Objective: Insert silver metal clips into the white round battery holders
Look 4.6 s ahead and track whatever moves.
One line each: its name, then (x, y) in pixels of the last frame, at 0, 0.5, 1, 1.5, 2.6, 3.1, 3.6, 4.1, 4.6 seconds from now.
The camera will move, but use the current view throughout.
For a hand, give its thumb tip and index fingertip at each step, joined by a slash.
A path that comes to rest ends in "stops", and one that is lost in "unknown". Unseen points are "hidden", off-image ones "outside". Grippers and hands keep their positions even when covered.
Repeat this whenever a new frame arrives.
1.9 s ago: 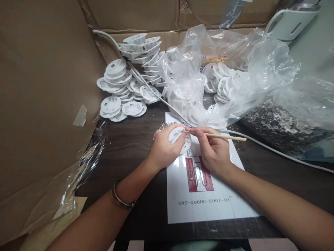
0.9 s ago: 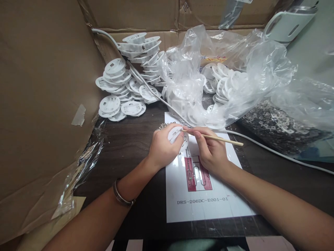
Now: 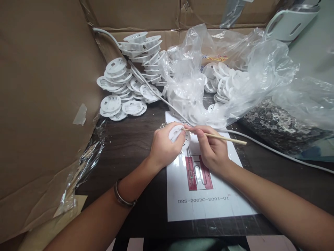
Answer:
wooden stick: (214, 136) (212, 140) (219, 144) (206, 130) (205, 134) (201, 134) (201, 133) (198, 132) (201, 130)
white round battery holder: (180, 139) (185, 134) (190, 129) (181, 127) (184, 128) stops
left hand: (184, 132)/(187, 129) (189, 131)/(187, 115) (196, 142)/(187, 117) (188, 133)/(187, 124) (192, 141)/(183, 116) (195, 143)/(183, 118) (195, 140)/(182, 117) stops
right hand: (197, 133)/(187, 131) (193, 134)/(193, 129) (200, 138)/(200, 130) (209, 132)/(205, 111) (197, 139)/(202, 136) (196, 139)/(199, 136) (196, 138)/(199, 136) (194, 136)/(197, 134) (199, 132)/(202, 133)

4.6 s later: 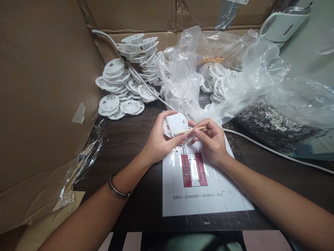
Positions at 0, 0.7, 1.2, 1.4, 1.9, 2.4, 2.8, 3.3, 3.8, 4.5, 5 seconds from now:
wooden stick: (195, 129) (197, 128) (210, 143) (211, 144) (219, 142) (223, 139) (227, 62) hidden hidden (197, 150) (193, 150)
white round battery holder: (176, 125) (173, 121) (180, 132) (182, 130) (148, 100) (111, 99) (109, 100) stops
left hand: (189, 137)/(178, 116) (179, 130)/(170, 105) (174, 136)/(187, 117) (188, 145)/(180, 111) (161, 113)/(142, 90) (123, 102)/(103, 94) (125, 103)/(109, 90) (170, 120)/(171, 120) (164, 118)/(165, 109) (165, 119)/(165, 114) (168, 120)/(168, 116)
right hand: (193, 130)/(196, 132) (193, 130)/(205, 127) (189, 130)/(192, 144) (191, 129)/(195, 141) (198, 124)/(190, 137) (204, 120)/(188, 135) (218, 77)/(210, 76) unknown

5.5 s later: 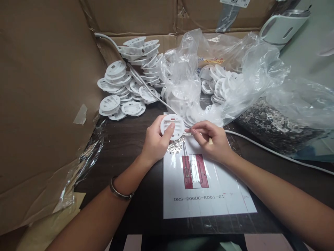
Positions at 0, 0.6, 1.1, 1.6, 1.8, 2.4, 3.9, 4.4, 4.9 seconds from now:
wooden stick: (208, 142) (217, 135) (218, 131) (216, 131) (216, 131) (217, 129) (221, 127) (221, 128) (220, 134)
white round battery holder: (172, 128) (180, 127) (181, 129) (185, 133) (186, 133) (184, 132) (186, 133) (186, 132) (185, 137)
left hand: (175, 123)/(175, 121) (188, 139)/(182, 118) (186, 140)/(182, 122) (190, 145)/(186, 126) stops

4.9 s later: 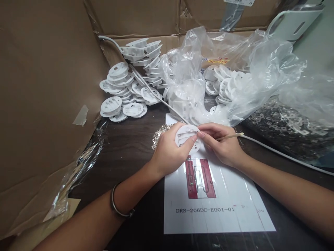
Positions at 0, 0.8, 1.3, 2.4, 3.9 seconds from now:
wooden stick: (228, 137) (229, 139) (231, 133) (216, 133) (214, 132)
white round battery holder: (188, 139) (181, 140) (179, 142) (178, 142) (177, 140)
left hand: (195, 137)/(192, 136) (191, 136)/(188, 132) (194, 140)/(185, 134) (194, 140)/(187, 135) (194, 139)/(189, 130)
right hand: (196, 134)/(195, 131) (215, 125)/(203, 131) (208, 126)/(204, 127) (200, 139)/(193, 137) (198, 134)/(194, 134)

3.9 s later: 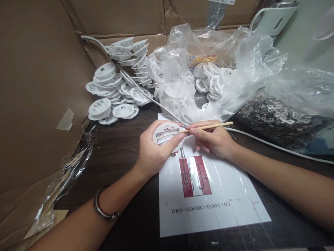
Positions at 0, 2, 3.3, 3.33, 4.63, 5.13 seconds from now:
wooden stick: (205, 128) (308, 82) outside (321, 93) (213, 135) (208, 135)
small silver metal clip: hidden hidden (260, 92) (233, 109) (184, 131) (182, 136)
left hand: (185, 136)/(180, 128) (181, 130)/(178, 130) (176, 123)/(179, 121) (175, 123)/(180, 121) (185, 133)/(184, 132) (181, 130)/(181, 129)
right hand: (189, 130)/(185, 131) (313, 95)/(300, 99) (247, 112)/(239, 107) (247, 112)/(239, 107) (188, 134)/(189, 136) (184, 139)/(189, 142)

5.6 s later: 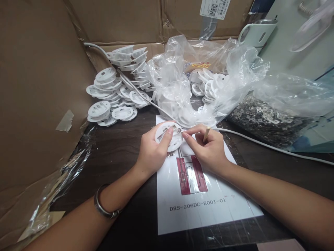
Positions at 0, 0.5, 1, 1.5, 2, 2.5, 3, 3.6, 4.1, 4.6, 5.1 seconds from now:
wooden stick: (206, 135) (204, 134) (197, 135) (192, 139) (193, 141) (211, 134) (207, 132) (204, 135) (206, 130) (208, 140) (208, 135)
white round battery holder: (169, 137) (172, 138) (168, 141) (169, 144) (168, 144) (163, 140) (166, 140) (167, 140) (168, 141) stops
small silver metal clip: (181, 131) (182, 135) (178, 139) (178, 139) (178, 142) (173, 137) (175, 135) stops
left hand: (174, 129)/(176, 125) (176, 132)/(179, 124) (177, 137)/(178, 129) (176, 139)/(179, 135) (177, 141)/(179, 135) (171, 134)/(171, 130) (173, 136)/(172, 129) (175, 135)/(172, 130) (176, 137)/(174, 131) (171, 134)/(174, 133) (176, 137)/(176, 132)
right hand: (184, 135)/(185, 140) (184, 137)/(187, 141) (180, 141)/(185, 137) (180, 140)/(184, 145) (179, 144)/(184, 145) (199, 126)/(191, 141) (186, 134)/(183, 134) (184, 136)/(179, 137) (184, 134)/(179, 134) (184, 140)/(179, 138) (185, 134)/(185, 134)

